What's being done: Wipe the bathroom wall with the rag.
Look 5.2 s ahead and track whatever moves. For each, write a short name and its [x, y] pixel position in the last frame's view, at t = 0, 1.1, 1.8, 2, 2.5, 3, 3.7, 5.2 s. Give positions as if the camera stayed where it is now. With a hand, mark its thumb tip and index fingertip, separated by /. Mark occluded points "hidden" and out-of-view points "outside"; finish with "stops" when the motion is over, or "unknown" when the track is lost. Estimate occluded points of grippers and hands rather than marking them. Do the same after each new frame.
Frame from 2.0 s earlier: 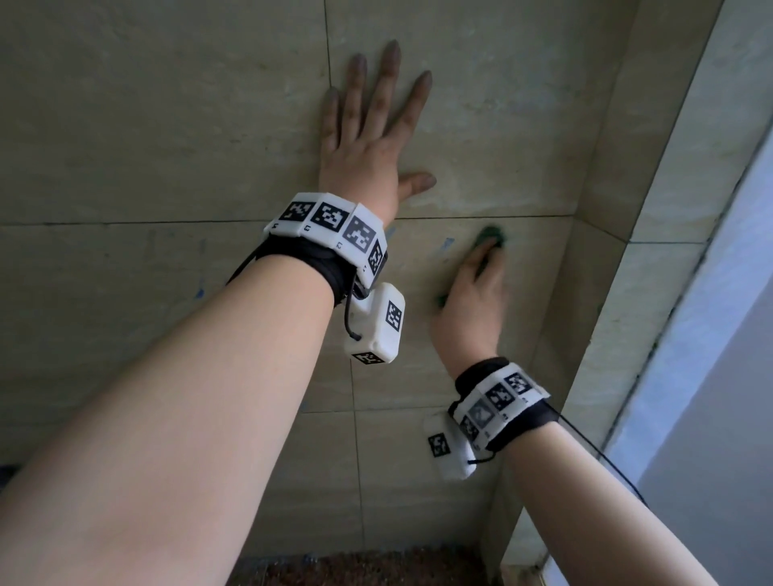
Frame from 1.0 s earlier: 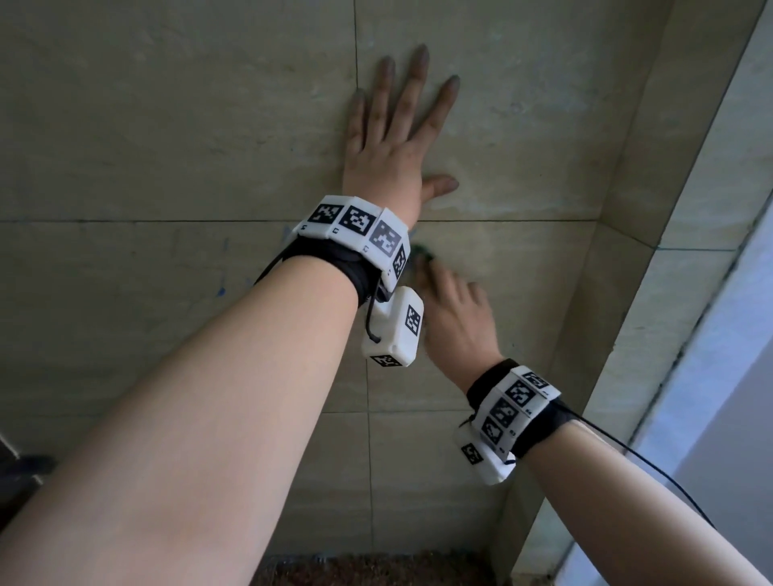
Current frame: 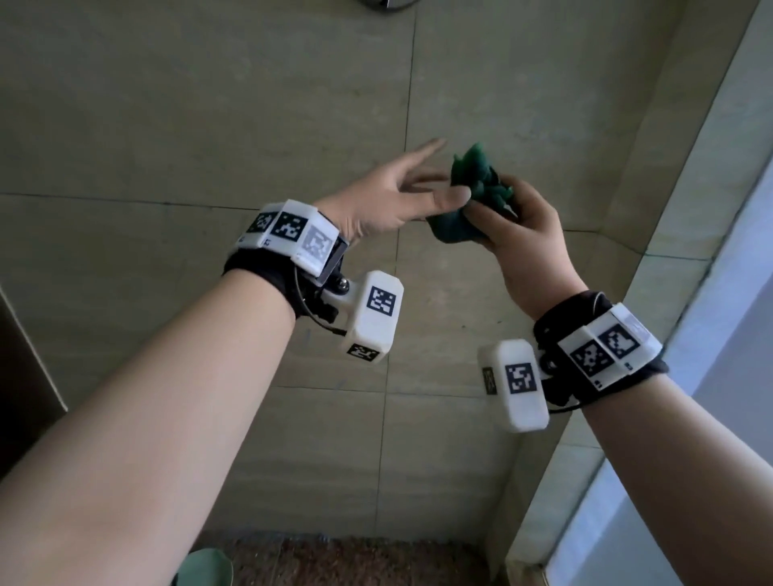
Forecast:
dark green rag: [471, 197] [435, 189] [410, 201] [452, 245] [405, 229] [370, 206] [361, 244] [375, 287]
left hand: [467, 195]/[444, 142] [420, 222]/[427, 184] [393, 248]/[418, 207] [427, 278]/[452, 265] [382, 267]/[416, 241] [352, 244]/[389, 207] [334, 279]/[366, 265] [330, 318]/[371, 303]
right hand: [465, 205]/[473, 182] [511, 185]/[526, 143] [511, 186]/[530, 141] [513, 185]/[531, 141] [512, 187]/[529, 145] [495, 193]/[501, 143] [399, 162]/[411, 112] [400, 161]/[410, 113]

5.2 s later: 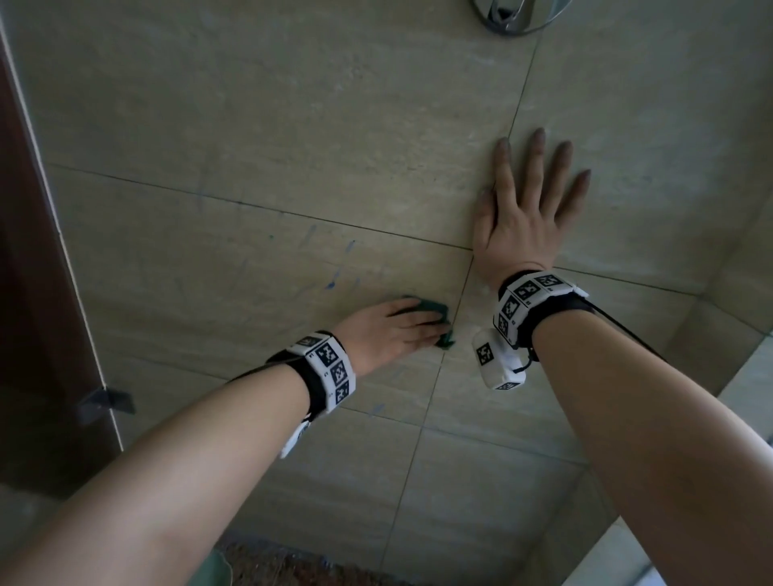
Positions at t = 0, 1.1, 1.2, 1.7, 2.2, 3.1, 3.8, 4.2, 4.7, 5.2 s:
dark green rag: [432, 317] [416, 277] [381, 231] [375, 249] [339, 221] [234, 196] [155, 191] [234, 146] [211, 168] [253, 160]
left hand: [380, 341]/[426, 333] [374, 305]/[415, 292] [344, 277]/[389, 245] [343, 297]/[389, 251] [332, 279]/[351, 220] [232, 248]/[239, 183] [177, 238]/[144, 178] [214, 204]/[234, 131] [220, 226]/[205, 154] [247, 225]/[254, 147]
right hand: [488, 191]/[508, 142] [486, 192]/[507, 141] [486, 191]/[506, 142] [486, 192]/[506, 143] [485, 195]/[506, 144] [349, 171]/[356, 116] stops

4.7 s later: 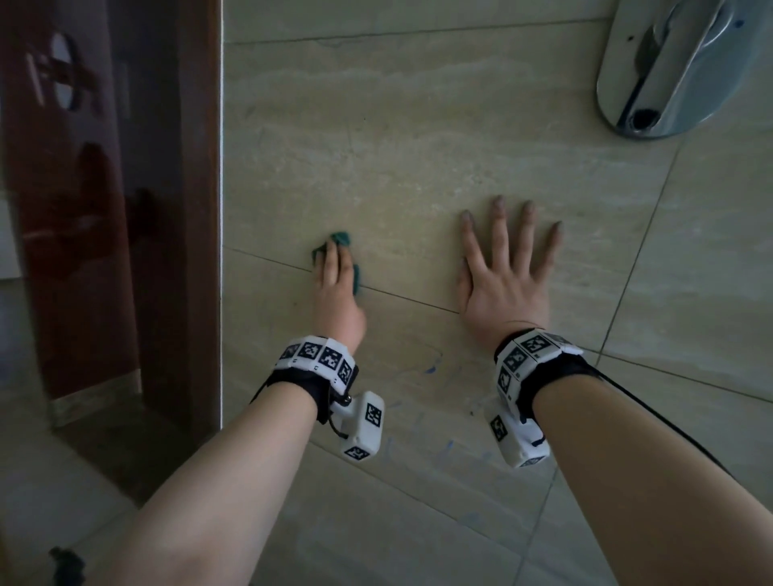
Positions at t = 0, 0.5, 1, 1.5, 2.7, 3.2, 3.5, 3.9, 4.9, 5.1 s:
dark green rag: [339, 255] [375, 251] [373, 255] [299, 251] [244, 243] [249, 256] [287, 268] [326, 289] [290, 283] [253, 280]
left hand: [339, 303]/[337, 244] [362, 305]/[377, 240] [353, 301]/[377, 241] [280, 288]/[301, 243] [238, 281]/[248, 237] [240, 292]/[248, 246] [276, 306]/[288, 259] [299, 319]/[336, 290] [271, 316]/[292, 276] [251, 319]/[253, 271]
right hand: [460, 263]/[470, 212] [461, 264]/[470, 213] [431, 276]/[432, 229] [357, 277]/[364, 237] [321, 257]/[328, 222] [314, 258]/[319, 222] [323, 268]/[325, 232] [357, 278]/[359, 240] stops

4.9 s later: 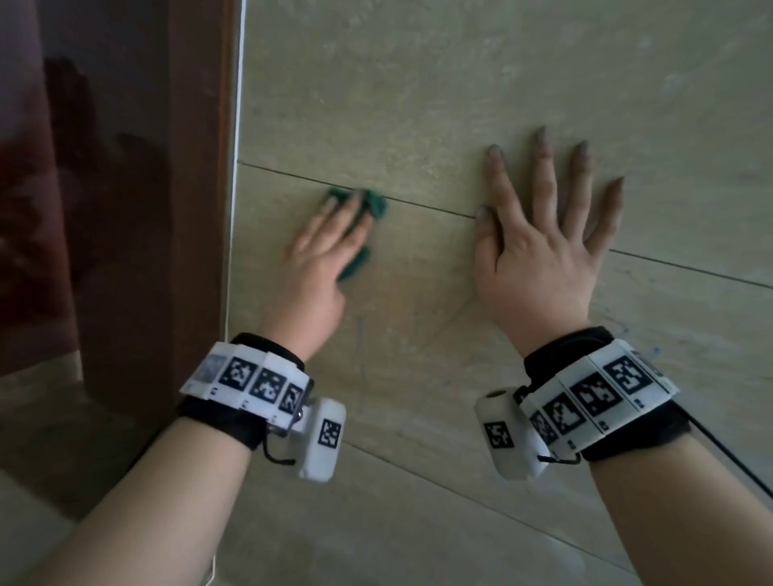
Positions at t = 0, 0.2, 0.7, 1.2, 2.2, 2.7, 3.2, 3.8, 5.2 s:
dark green rag: [358, 220] [287, 217] [307, 241] [265, 229] [253, 324] [366, 335] [347, 309] [278, 339] [246, 368]
left hand: [321, 272]/[368, 208] [281, 277]/[288, 203] [288, 297]/[317, 226] [254, 286]/[267, 214] [251, 378]/[248, 309] [346, 381]/[375, 322] [329, 363]/[356, 298] [285, 386]/[279, 322] [239, 417]/[249, 353]
right hand: [489, 209]/[500, 147] [485, 210]/[499, 149] [443, 219]/[448, 163] [442, 219]/[446, 165] [439, 225]/[445, 168] [441, 229]/[446, 175] [441, 233]/[445, 179] [407, 279]/[405, 228] [406, 287]/[402, 234]

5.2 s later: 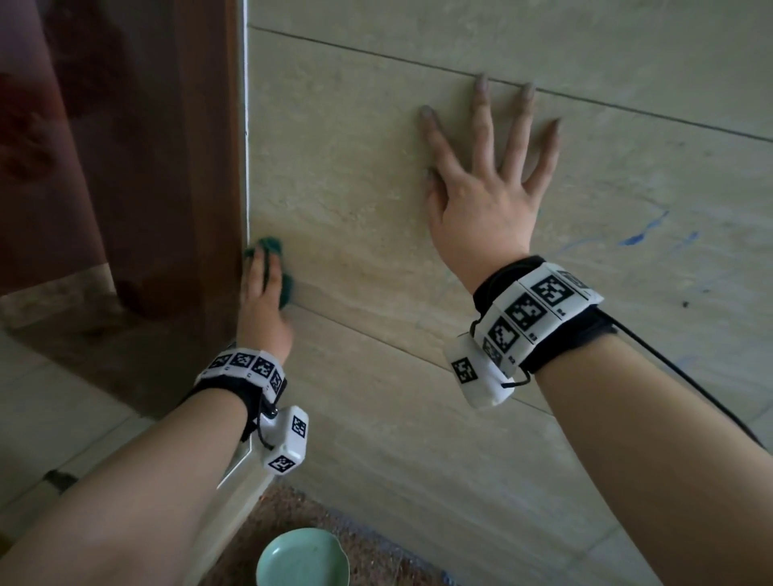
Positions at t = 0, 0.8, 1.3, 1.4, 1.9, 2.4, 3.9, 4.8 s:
dark green rag: [269, 265] [372, 258] [422, 229] [431, 251] [546, 163] [489, 93] [587, 123] [466, 306]
left hand: [266, 310]/[272, 250] [380, 290]/[369, 232] [414, 233]/[420, 200] [410, 242]/[425, 211] [374, 154]/[358, 118] [398, 164]/[326, 108] [401, 192]/[335, 130] [418, 230]/[357, 166]
right hand: [433, 170]/[432, 108] [419, 252]/[393, 228] [423, 269]/[427, 220] [416, 286]/[423, 230] [531, 189]/[550, 147] [498, 150]/[500, 83] [589, 193]/[596, 130] [479, 336]/[463, 311]

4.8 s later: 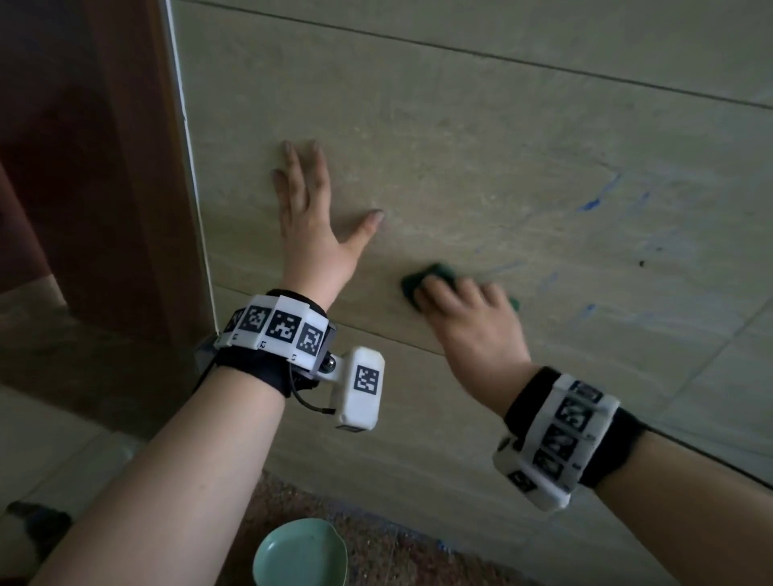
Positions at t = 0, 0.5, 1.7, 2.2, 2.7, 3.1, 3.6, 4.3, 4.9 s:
dark green rag: [435, 285] [388, 327] [497, 116] [556, 144] [535, 215] [550, 213] [663, 227] [767, 160] [526, 239]
left hand: [380, 212]/[310, 149] [379, 222]/[315, 157] [453, 144]/[386, 60] [500, 152]/[439, 63] [506, 158]/[449, 74] [503, 167]/[451, 77] [541, 172]/[460, 96] [543, 173]/[459, 97] [462, 183]/[374, 118]
right hand: [450, 315]/[433, 291] [395, 363]/[387, 349] [498, 159]/[491, 122] [551, 203]/[554, 148] [532, 270]/[526, 212] [542, 268]/[543, 209] [635, 288]/[651, 221] [747, 239]/[766, 154] [523, 290]/[514, 234]

